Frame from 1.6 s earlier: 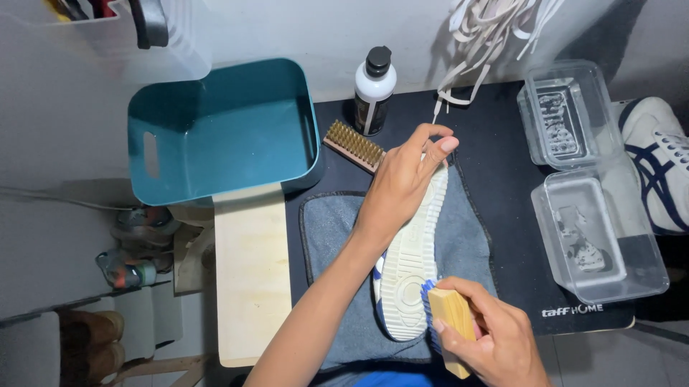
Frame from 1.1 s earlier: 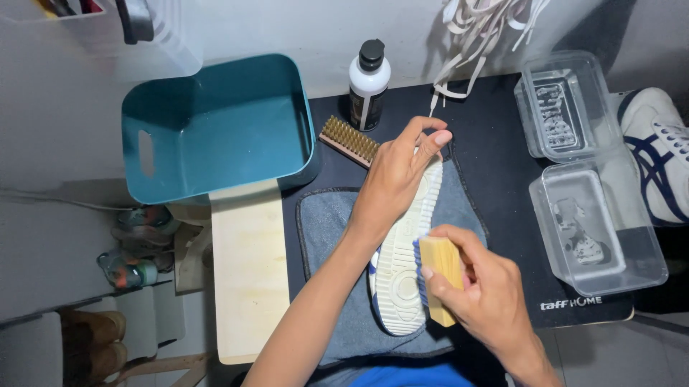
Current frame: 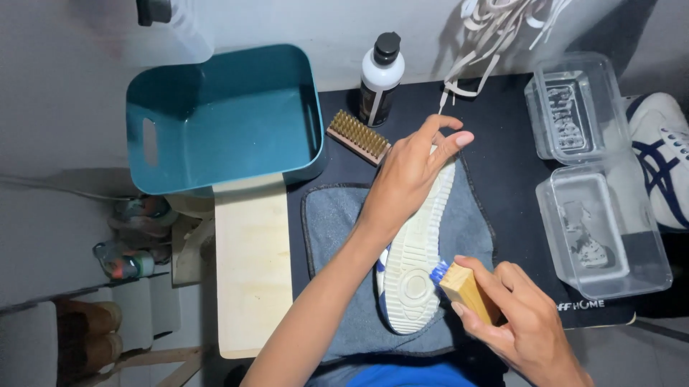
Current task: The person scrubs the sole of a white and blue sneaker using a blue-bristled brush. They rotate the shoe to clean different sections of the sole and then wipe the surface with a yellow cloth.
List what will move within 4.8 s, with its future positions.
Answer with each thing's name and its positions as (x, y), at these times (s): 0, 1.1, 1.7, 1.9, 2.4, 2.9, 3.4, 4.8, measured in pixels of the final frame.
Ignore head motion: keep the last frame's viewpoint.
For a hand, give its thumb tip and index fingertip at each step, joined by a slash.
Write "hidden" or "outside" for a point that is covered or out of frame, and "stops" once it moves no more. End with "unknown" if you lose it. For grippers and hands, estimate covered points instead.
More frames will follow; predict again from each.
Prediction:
wooden brush with blue bristles: (463, 292) (458, 279) (463, 279) (402, 288) (533, 277) (460, 281) (459, 263) (443, 241)
left hand: (463, 136)/(460, 130) (456, 130)/(448, 133) (457, 131)/(448, 133) (456, 131)/(446, 129) (455, 131)/(447, 127) (456, 131)/(448, 132) (458, 129)/(451, 129) (455, 125)/(453, 125)
right hand: (458, 304)/(461, 260) (439, 283)/(439, 262) (440, 271)/(446, 261) (375, 283)/(386, 273) (537, 266)/(521, 259) (454, 279)/(445, 263) (445, 256)/(448, 253) (424, 235)/(434, 224)

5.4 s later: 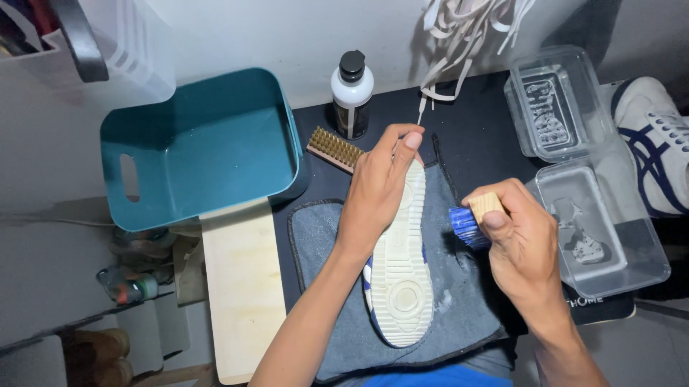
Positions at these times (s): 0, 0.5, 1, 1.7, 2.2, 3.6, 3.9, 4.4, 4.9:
wooden brush with blue bristles: (478, 217) (544, 207) (492, 308) (505, 349) (666, 271) (472, 269) (467, 269) (469, 271) (479, 265)
right hand: (496, 212)/(465, 208) (503, 216)/(556, 171) (467, 329)/(464, 274) (479, 369)/(478, 310) (647, 271)/(676, 244) (473, 271)/(486, 221) (471, 282)/(485, 227) (465, 288)/(485, 228) (481, 260)/(511, 200)

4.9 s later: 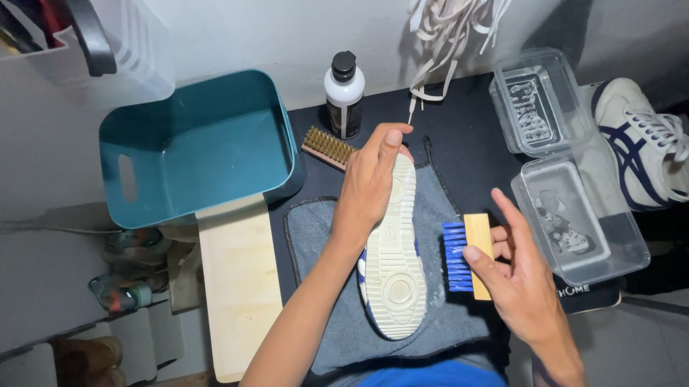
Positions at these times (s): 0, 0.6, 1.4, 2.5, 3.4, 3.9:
wooden brush with blue bristles: (469, 256) (414, 292) (419, 313) (434, 259) (390, 293) (407, 295)
left hand: (392, 130)/(414, 134) (387, 130)/(411, 131) (388, 127)/(409, 132) (403, 134)/(412, 137) (409, 141)/(414, 133) (416, 144)/(416, 133)
right hand: (471, 250)/(498, 193) (393, 302)/(405, 263) (400, 327)/(402, 286) (415, 266)/(430, 216) (399, 306)/(373, 272) (408, 323)/(391, 271)

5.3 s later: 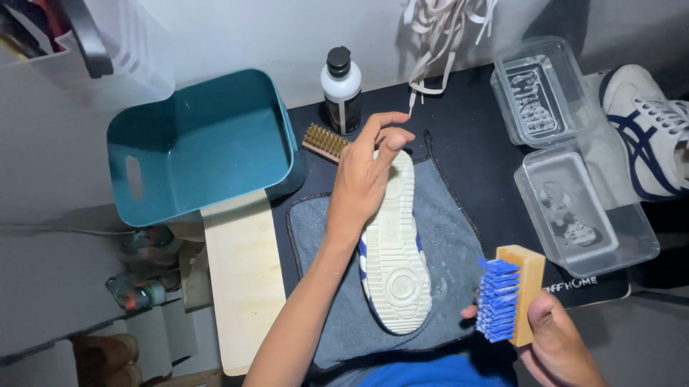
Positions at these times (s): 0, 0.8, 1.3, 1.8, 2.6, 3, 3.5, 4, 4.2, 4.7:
white and blue sneaker without laces: (392, 243) (415, 245) (389, 262) (382, 253) (398, 245) (387, 251) (386, 248) (390, 243) (385, 247) (413, 263)
wooden brush with blue bristles: (510, 296) (510, 319) (530, 244) (479, 195) (455, 170) (473, 167) (479, 170) (455, 204) (451, 207) (475, 232)
left hand: (396, 136)/(408, 120) (331, 127)/(382, 136) (265, 331)/(282, 274) (315, 350)/(301, 309) (364, 217)/(376, 203) (382, 128)/(408, 130) (426, 128)/(437, 131) (378, 144)/(407, 140) (354, 194)/(366, 179) (400, 264)/(387, 232)
right hand: (543, 297)/(481, 287) (542, 328)/(472, 290) (567, 246)/(513, 199) (504, 185)/(458, 163) (480, 153)/(429, 148) (497, 143)/(443, 148) (501, 152)/(457, 147) (453, 188)/(459, 177) (452, 192)/(454, 167) (485, 232)/(491, 186)

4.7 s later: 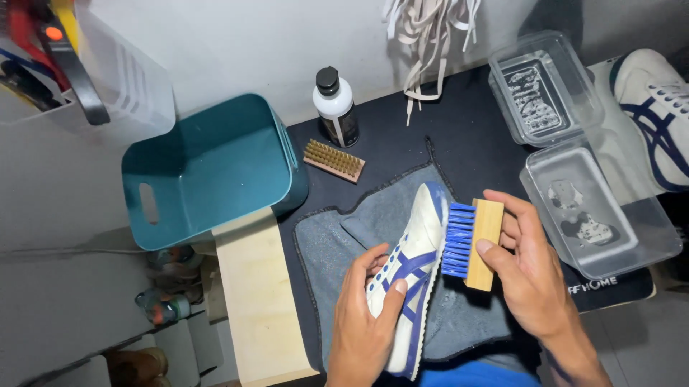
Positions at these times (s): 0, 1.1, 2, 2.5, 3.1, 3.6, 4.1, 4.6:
white and blue sneaker without laces: (412, 277) (429, 277) (440, 276) (438, 276) (439, 279) (409, 278) (397, 275) (376, 265)
wooden brush with blue bristles: (474, 243) (464, 347) (465, 374) (464, 361) (470, 344) (484, 315) (460, 241) (604, 233)
left hand: (398, 280)/(386, 247) (424, 287)/(413, 255) (436, 290)/(422, 258) (430, 288)/(417, 257) (427, 287)/(419, 257) (388, 275)/(384, 248) (437, 370)/(373, 298) (368, 344)/(342, 292)
right hand: (483, 244)/(488, 195) (459, 348)/(479, 303) (459, 379)/(477, 335) (456, 364)/(479, 317) (466, 341)/(490, 301) (489, 314)/(496, 263) (464, 245)/(476, 209) (612, 245)/(651, 202)

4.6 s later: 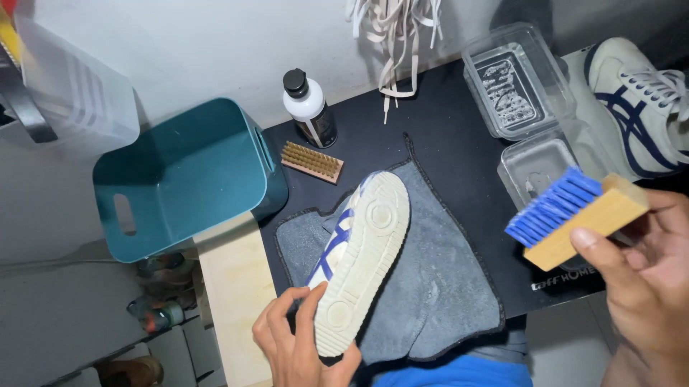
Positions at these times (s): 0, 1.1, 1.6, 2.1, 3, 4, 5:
white and blue sneaker without laces: (357, 261) (340, 253) stops
wooden brush with blue bristles: (575, 221) (623, 229) (621, 222) (570, 205) (597, 209) (536, 227) (407, 216)
left hand: (350, 341)/(323, 290) (415, 320)/(411, 323) (423, 331)/(400, 313) (422, 316)/(410, 299) (387, 322)/(385, 307) (309, 338)/(278, 322) (315, 326)/(271, 308)
right hand: (582, 232)/(619, 188) (632, 241)/(673, 205) (625, 228)/(667, 194) (556, 211)/(580, 177) (586, 205)/(614, 165) (544, 220)/(567, 170) (407, 210)/(422, 179)

